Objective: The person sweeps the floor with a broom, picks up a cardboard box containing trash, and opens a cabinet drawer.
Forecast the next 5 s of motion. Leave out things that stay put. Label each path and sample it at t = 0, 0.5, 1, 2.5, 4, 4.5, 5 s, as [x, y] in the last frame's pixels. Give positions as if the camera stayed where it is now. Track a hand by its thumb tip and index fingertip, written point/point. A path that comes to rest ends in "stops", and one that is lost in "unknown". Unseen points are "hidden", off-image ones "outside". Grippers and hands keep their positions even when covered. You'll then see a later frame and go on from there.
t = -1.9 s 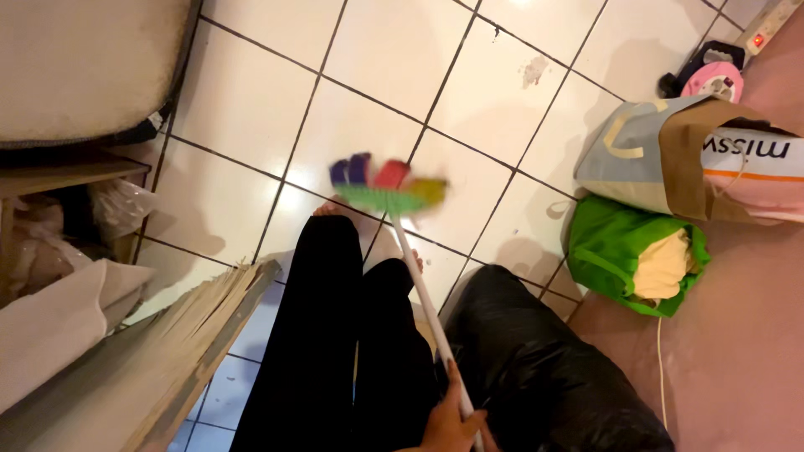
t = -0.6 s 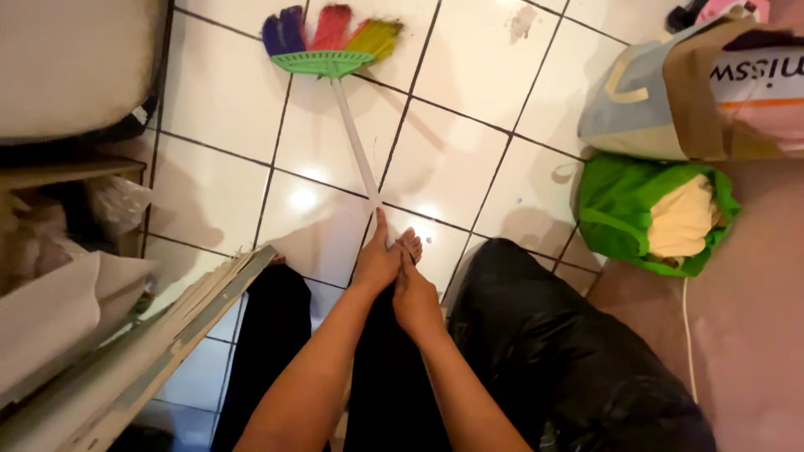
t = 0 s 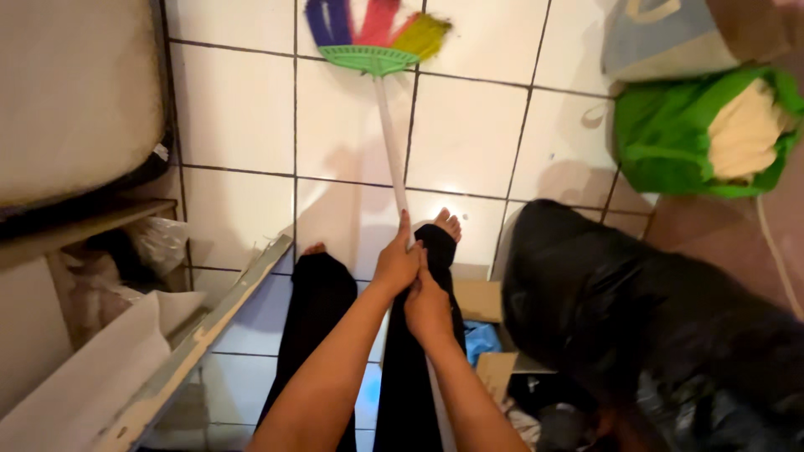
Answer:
broom with multicolored bristles: [392, 151] [360, 240] [389, 228] [331, 284] [292, 383] [291, 445] [297, 419]
left hand: [420, 245]/[400, 210] [368, 340]/[360, 299] [367, 331]/[364, 285] [329, 352]/[323, 310] outside/[272, 445] outside outside
right hand: [416, 279]/[423, 247] [354, 374]/[368, 347] [347, 376]/[358, 351] [301, 388]/[314, 373] outside outside outside

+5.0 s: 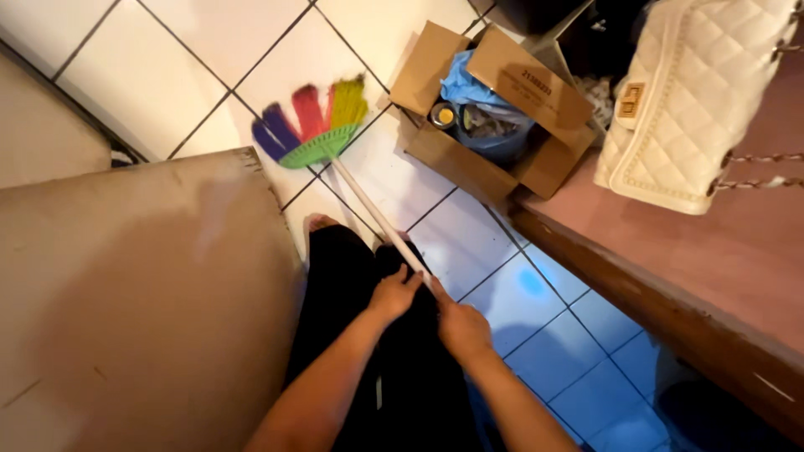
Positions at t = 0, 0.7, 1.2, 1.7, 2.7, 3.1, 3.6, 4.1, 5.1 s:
broom with multicolored bristles: [371, 208] [370, 229] [375, 239] [421, 305] [397, 287] [405, 320] [387, 349] [423, 314] [481, 367]
left hand: [420, 273]/[407, 264] [413, 296]/[382, 265] [417, 298]/[394, 276] [475, 368]/[442, 342] [416, 307]/[392, 285] [422, 339]/[395, 319] [405, 370]/[383, 350] [433, 338]/[412, 317] [475, 381]/[465, 392]
right hand: [441, 313]/[433, 277] [419, 335]/[425, 306] [427, 342]/[421, 311] [498, 421]/[487, 385] [422, 383]/[423, 352] [438, 430]/[433, 395] outside/[419, 450] [443, 402]/[433, 397] outside/[483, 438]

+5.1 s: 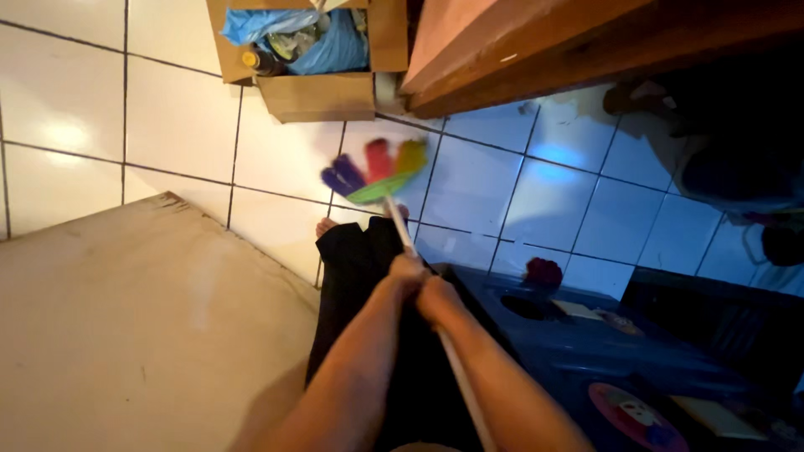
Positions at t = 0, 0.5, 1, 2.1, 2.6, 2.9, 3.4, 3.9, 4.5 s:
broom with multicolored bristles: [402, 231] [368, 208] [423, 225] [529, 252] [622, 235] [648, 239] [578, 168] [518, 184] [583, 246]
left hand: [419, 250]/[420, 264] [392, 240]/[384, 237] [442, 252]/[440, 257] [470, 247]/[463, 239] [433, 214]/[424, 224] [481, 209]/[470, 215] [447, 217]/[440, 229] [471, 216]/[464, 175] [685, 323]/[691, 288]
right hand: [425, 290]/[422, 282] [403, 292]/[402, 294] [443, 288]/[442, 289] [523, 294]/[523, 287] [621, 249]/[613, 251] [646, 249]/[640, 250] [573, 160]/[562, 170] [566, 141]/[558, 139] [527, 231]/[535, 212]

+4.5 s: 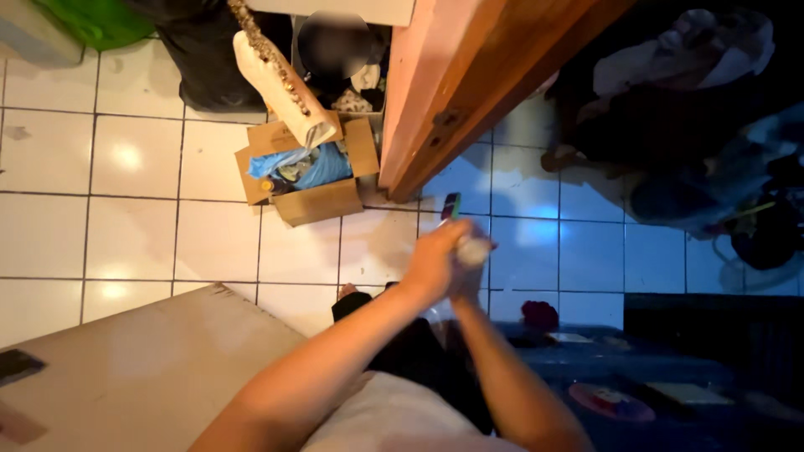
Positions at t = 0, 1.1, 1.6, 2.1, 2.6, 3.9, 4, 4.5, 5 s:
broom with multicolored bristles: [462, 239] [583, 141] [618, 67] [622, 66] outside outside outside outside outside
left hand: [485, 250]/[480, 232] [619, 135]/[609, 117] [635, 62]/[630, 35] [638, 75]/[629, 48] outside [543, 81]/[522, 79] [549, 77]/[525, 75] [546, 89]/[524, 98] [503, 147]/[488, 163]
right hand: [448, 245]/[452, 234] [553, 151]/[558, 147] [596, 79]/[595, 72] [605, 75]/[597, 73] [586, 17]/[581, 17] outside [511, 2]/outside [554, 63]/[549, 61] [528, 134]/[520, 141]

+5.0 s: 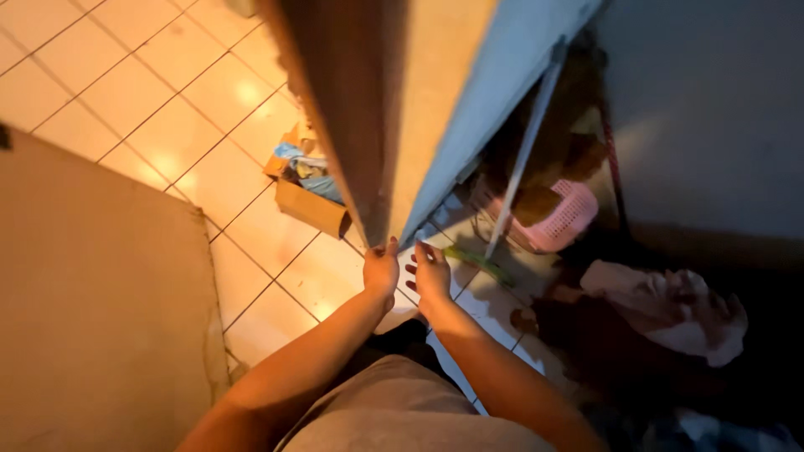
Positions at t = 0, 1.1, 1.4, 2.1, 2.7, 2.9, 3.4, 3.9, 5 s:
cardboard box of trash with blue bag: [308, 182] [308, 182] [308, 182] [308, 182] [326, 176] [327, 175] [320, 184] [305, 205] [286, 210]
left hand: [392, 238]/[385, 247] [236, 204]/[235, 221] [195, 173]/[188, 185] [256, 170]/[255, 168] [299, 167]/[295, 169] [301, 165]/[292, 164] [283, 177]/[282, 181] [277, 189]/[279, 187] [265, 193]/[275, 186]
right hand: [418, 243]/[418, 247] [272, 201]/[282, 199] [285, 191]/[294, 194] [326, 193]/[337, 195] [350, 192]/[374, 190] [352, 199]/[374, 194] [351, 209]/[369, 202] [333, 235]/[339, 232] [330, 221]/[344, 193]

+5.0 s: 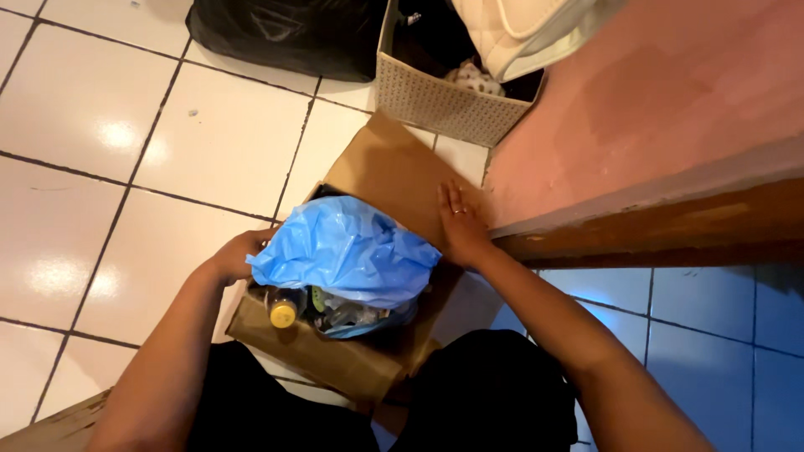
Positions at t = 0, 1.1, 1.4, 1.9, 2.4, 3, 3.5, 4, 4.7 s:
cardboard box of trash with blue bag: [352, 276] [362, 291] [364, 303] [371, 299] [398, 314] [456, 299] [442, 295] [450, 304] [582, 386]
left hand: [286, 265]/[293, 239] [288, 251]/[280, 222] [300, 265]/[287, 232] [314, 266]/[315, 245] [363, 248]/[369, 243] [437, 233]/[438, 227] [411, 238]/[413, 228] [410, 251]/[405, 240] [551, 341]/[543, 322]
right hand: [439, 252]/[446, 186] [437, 238]/[432, 234] [431, 260]/[420, 247] [470, 291]/[466, 248] [521, 305]/[504, 291] [569, 313]/[563, 297] [523, 354]/[521, 348] [545, 343]/[540, 346] outside/[653, 444]

